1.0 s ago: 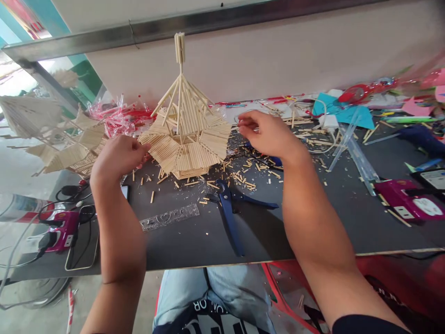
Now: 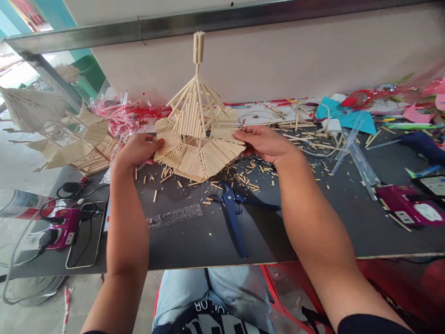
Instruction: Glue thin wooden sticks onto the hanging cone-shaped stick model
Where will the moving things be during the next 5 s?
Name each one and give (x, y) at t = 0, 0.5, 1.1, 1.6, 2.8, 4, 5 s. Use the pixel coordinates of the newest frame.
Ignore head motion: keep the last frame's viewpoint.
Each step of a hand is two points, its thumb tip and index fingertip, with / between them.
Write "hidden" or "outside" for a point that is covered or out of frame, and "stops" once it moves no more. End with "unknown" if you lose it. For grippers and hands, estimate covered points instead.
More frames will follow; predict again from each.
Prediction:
left hand: (165, 143)/(162, 152) (165, 148)/(165, 136) (160, 134)/(156, 130) (157, 146)/(153, 134) (146, 151)/(148, 143) (140, 136)/(130, 135) unknown
right hand: (229, 135)/(236, 140) (229, 135)/(231, 133) (239, 142)/(243, 151) (253, 132)/(257, 136) (264, 140)/(256, 138) (268, 159)/(258, 155) (262, 172)/(254, 167)

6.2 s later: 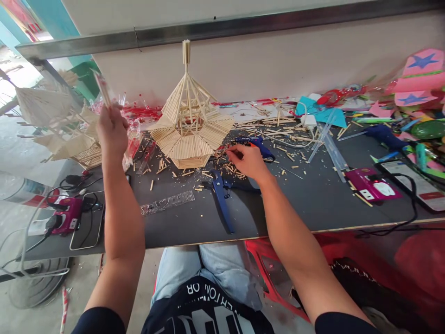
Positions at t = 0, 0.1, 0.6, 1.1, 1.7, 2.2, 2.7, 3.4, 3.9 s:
clear and red plastic wrapper: (106, 97) (83, 80) (159, 174) (178, 165) (177, 161) (182, 165) (166, 167) (173, 167) (172, 164)
bunch of thin wooden sticks: (106, 97) (83, 80) (159, 174) (178, 165) (176, 159) (181, 164) (166, 165) (173, 165) (172, 161)
left hand: (113, 108)/(122, 110) (88, 100)/(102, 95) (165, 160)/(163, 152) (195, 158)/(184, 172) (200, 157)/(177, 169) (203, 159)/(183, 173) (189, 159)/(173, 175) (198, 161)/(174, 175) (190, 156)/(174, 173)
right hand: (227, 153)/(226, 155) (228, 153)/(227, 154) (231, 147)/(231, 149) (236, 144)/(234, 146) (233, 146)/(233, 148) (232, 146)/(232, 148) (231, 146)/(230, 148) (226, 149)/(228, 153) (233, 145)/(233, 149)

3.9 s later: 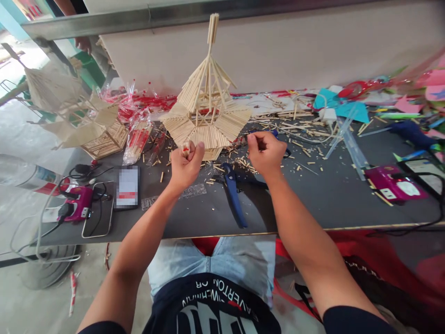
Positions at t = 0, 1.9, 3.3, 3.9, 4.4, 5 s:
clear and red plastic wrapper: (187, 153) (205, 163) (190, 150) (146, 57) hidden hidden
bunch of thin wooden sticks: (187, 150) (208, 158) (288, 145) (264, 154) (257, 158) (235, 163)
left hand: (207, 145)/(187, 163) (221, 161)/(203, 172) (193, 147)/(180, 158) (148, 69)/(140, 61) unknown
right hand: (249, 136)/(248, 140) (223, 173)/(221, 153) (334, 120)/(330, 134) (289, 133)/(286, 140) (279, 138)/(273, 144) (250, 153)/(243, 158)

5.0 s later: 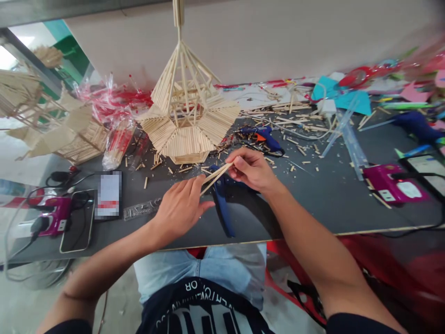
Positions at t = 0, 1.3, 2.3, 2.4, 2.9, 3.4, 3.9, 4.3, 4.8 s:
bunch of thin wooden sticks: (216, 175) (177, 183) (175, 174) stops
single thin wooden stick: hidden (233, 146) (216, 120) (208, 110) (196, 114) (193, 114) (191, 116) (191, 118) (190, 122)
left hand: (211, 202)/(204, 181) (167, 190)/(166, 189) (219, 129)/(222, 146) (217, 119)/(221, 140) (198, 116)/(205, 133) (194, 117)/(202, 124) (193, 121)/(197, 121) (194, 122)/(198, 122) (191, 119)/(195, 120)
right hand: (235, 161)/(228, 165) (257, 140)/(256, 142) (220, 169)/(220, 167) (222, 166)/(221, 162) (220, 67)/(220, 70) (191, 76)/(198, 82) (184, 78)/(194, 86) (184, 79)/(195, 88) (180, 81)/(196, 88)

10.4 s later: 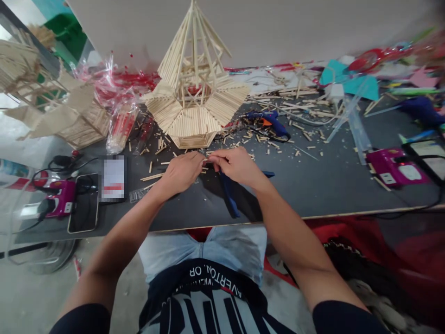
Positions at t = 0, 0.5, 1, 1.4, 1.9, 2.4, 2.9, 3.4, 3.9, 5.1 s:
single thin wooden stick: (207, 161) (207, 161) (207, 160) (205, 159) (206, 159) (203, 159) (194, 158) (210, 128) (246, 155) (245, 158)
left hand: (203, 163)/(202, 166) (205, 165)/(203, 168) (204, 165)/(202, 166) (202, 164)/(199, 164) (203, 164)/(201, 166) (200, 163)/(200, 159) (195, 166)/(205, 159) (213, 173)/(220, 182) (203, 164)/(211, 161) (207, 166)/(211, 160)
right hand: (209, 159)/(215, 171) (210, 162)/(214, 172) (209, 161)/(212, 171) (208, 161)/(210, 169) (209, 161)/(206, 166) (221, 164)/(214, 167) (225, 163)/(218, 172) (212, 179)/(208, 182) (249, 150)/(242, 155) (254, 154)/(246, 159)

